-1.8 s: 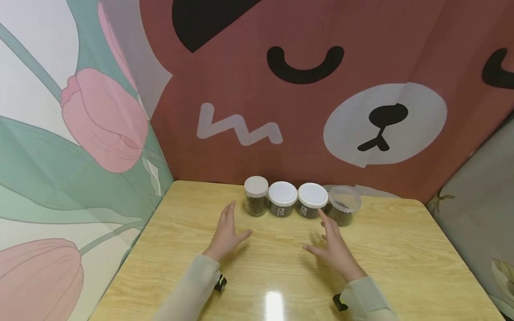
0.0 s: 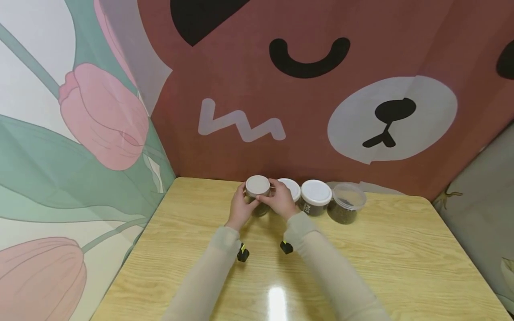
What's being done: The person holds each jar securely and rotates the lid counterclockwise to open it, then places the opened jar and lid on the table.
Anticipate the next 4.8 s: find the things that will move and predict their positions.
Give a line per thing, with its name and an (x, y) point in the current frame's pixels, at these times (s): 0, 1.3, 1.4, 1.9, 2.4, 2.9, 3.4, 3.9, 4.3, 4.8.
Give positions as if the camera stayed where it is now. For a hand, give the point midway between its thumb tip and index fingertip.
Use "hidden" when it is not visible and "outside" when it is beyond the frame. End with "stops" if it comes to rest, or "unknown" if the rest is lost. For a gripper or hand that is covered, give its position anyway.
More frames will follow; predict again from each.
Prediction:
narrow clear jar with dark contents: (259, 201) (267, 228) (268, 231) (277, 236) (287, 240) (293, 242) (295, 241) stops
beige screw lid: (258, 185) (266, 211) (267, 214) (277, 218) (289, 222) (294, 224) (295, 224) (296, 224) (295, 224) (299, 227)
left hand: (255, 191) (263, 216) (264, 217) (274, 223) (285, 225) (290, 227) (291, 227) (291, 228) (292, 226) (308, 232)
right hand: (263, 188) (273, 217) (274, 219) (285, 225) (296, 229) (304, 230) (297, 232) stops

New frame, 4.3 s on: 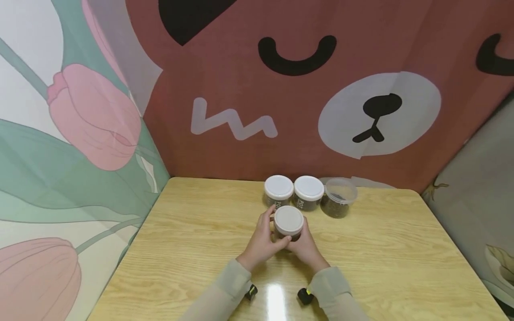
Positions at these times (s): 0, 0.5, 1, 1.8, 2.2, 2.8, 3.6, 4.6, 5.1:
left hand: (285, 221) (301, 226) (305, 227) (307, 222) (307, 228) (307, 220) stops

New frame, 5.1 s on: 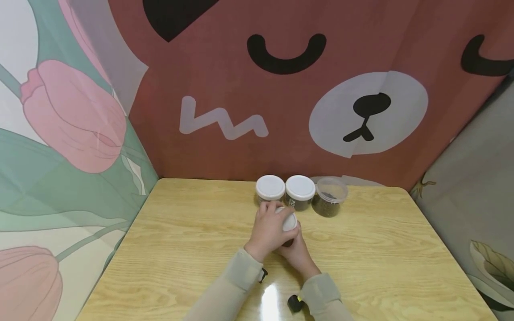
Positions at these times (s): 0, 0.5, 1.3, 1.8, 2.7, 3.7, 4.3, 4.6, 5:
narrow clear jar with dark contents: (288, 241) (288, 241) (288, 240) (288, 240) (287, 240) (282, 230) stops
beige screw lid: (287, 219) (287, 220) (288, 218) (290, 218) (288, 221) (270, 210) (261, 214) (257, 215) (250, 220)
left hand: (299, 219) (298, 217) (298, 214) (297, 212) (299, 221) (274, 200) (258, 200) (253, 202) (243, 209)

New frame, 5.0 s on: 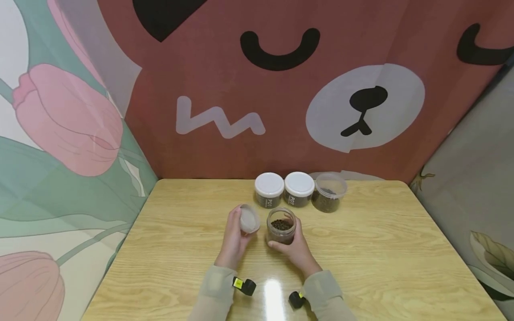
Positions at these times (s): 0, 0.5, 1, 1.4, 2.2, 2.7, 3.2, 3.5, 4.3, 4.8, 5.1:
beige screw lid: (249, 218) (234, 222) (230, 227) (229, 227) (228, 226) (229, 226) stops
left hand: (242, 207) (230, 212) (227, 216) (224, 216) (219, 218) (221, 219) (222, 222) (221, 222) (220, 227) stops

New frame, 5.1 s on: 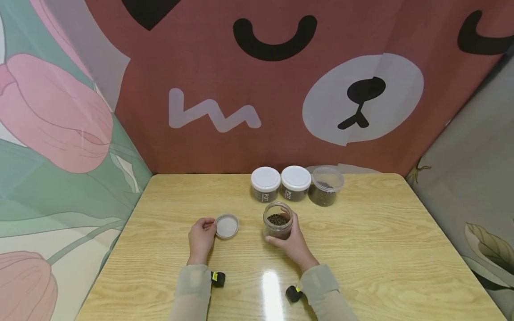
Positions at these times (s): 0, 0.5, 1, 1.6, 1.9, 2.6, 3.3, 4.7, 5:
narrow clear jar with dark contents: (278, 221) (278, 221) (278, 221) (278, 221) (278, 221) (278, 221) (275, 221) (245, 198) (241, 198)
left hand: (216, 223) (218, 219) (249, 217) (274, 221) (278, 222) (278, 221) (276, 221) (247, 199) (242, 199)
right hand: (277, 223) (277, 223) (277, 223) (279, 223) (278, 223) (279, 224) (280, 224) (253, 198) (248, 198)

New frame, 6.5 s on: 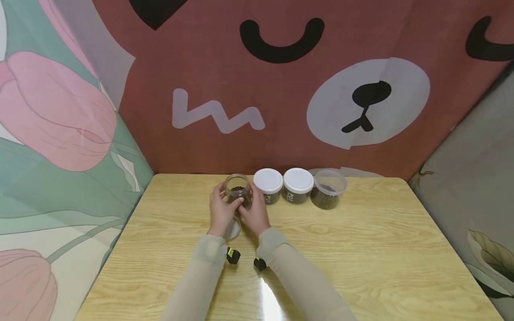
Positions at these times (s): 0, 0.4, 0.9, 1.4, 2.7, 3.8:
left hand: (235, 191) (232, 189) (232, 186) (234, 191) (257, 188) (255, 190)
right hand: (246, 193) (246, 188) (246, 188) (246, 190) (276, 188) (277, 192)

